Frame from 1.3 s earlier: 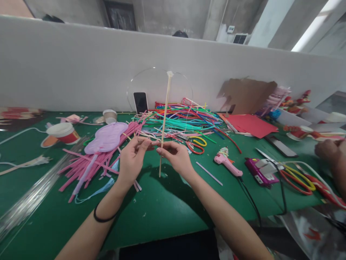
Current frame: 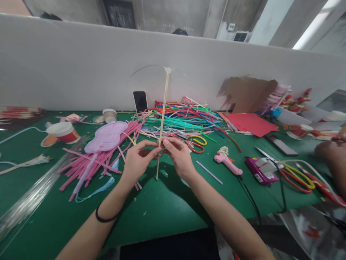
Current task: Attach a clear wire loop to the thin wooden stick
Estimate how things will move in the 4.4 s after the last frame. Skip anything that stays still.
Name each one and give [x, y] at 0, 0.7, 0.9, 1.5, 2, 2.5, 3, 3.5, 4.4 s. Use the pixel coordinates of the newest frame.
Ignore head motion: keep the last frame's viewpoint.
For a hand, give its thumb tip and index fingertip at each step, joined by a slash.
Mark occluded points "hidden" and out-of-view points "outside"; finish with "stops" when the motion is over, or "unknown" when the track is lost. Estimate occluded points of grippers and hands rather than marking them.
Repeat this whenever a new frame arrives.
thin wooden stick with clear wire loop: [163, 123] [165, 126] [167, 130] [154, 128] [157, 132] [161, 131] [164, 137] [164, 139] [159, 181]
left hand: [162, 149]/[159, 147] [162, 148]/[161, 148] [164, 150]/[163, 150] [154, 144]/[153, 144] [158, 146]/[155, 146] [160, 148]/[158, 149] [163, 150]/[160, 151] [163, 150]/[160, 152] [148, 195]/[144, 199]
right hand: [165, 142]/[161, 141] [166, 141]/[162, 139] [169, 138]/[162, 140] [174, 139]/[175, 135] [182, 136]/[181, 131] [163, 150]/[161, 138] [159, 152]/[156, 139] [158, 152]/[154, 141] [213, 148]/[209, 141]

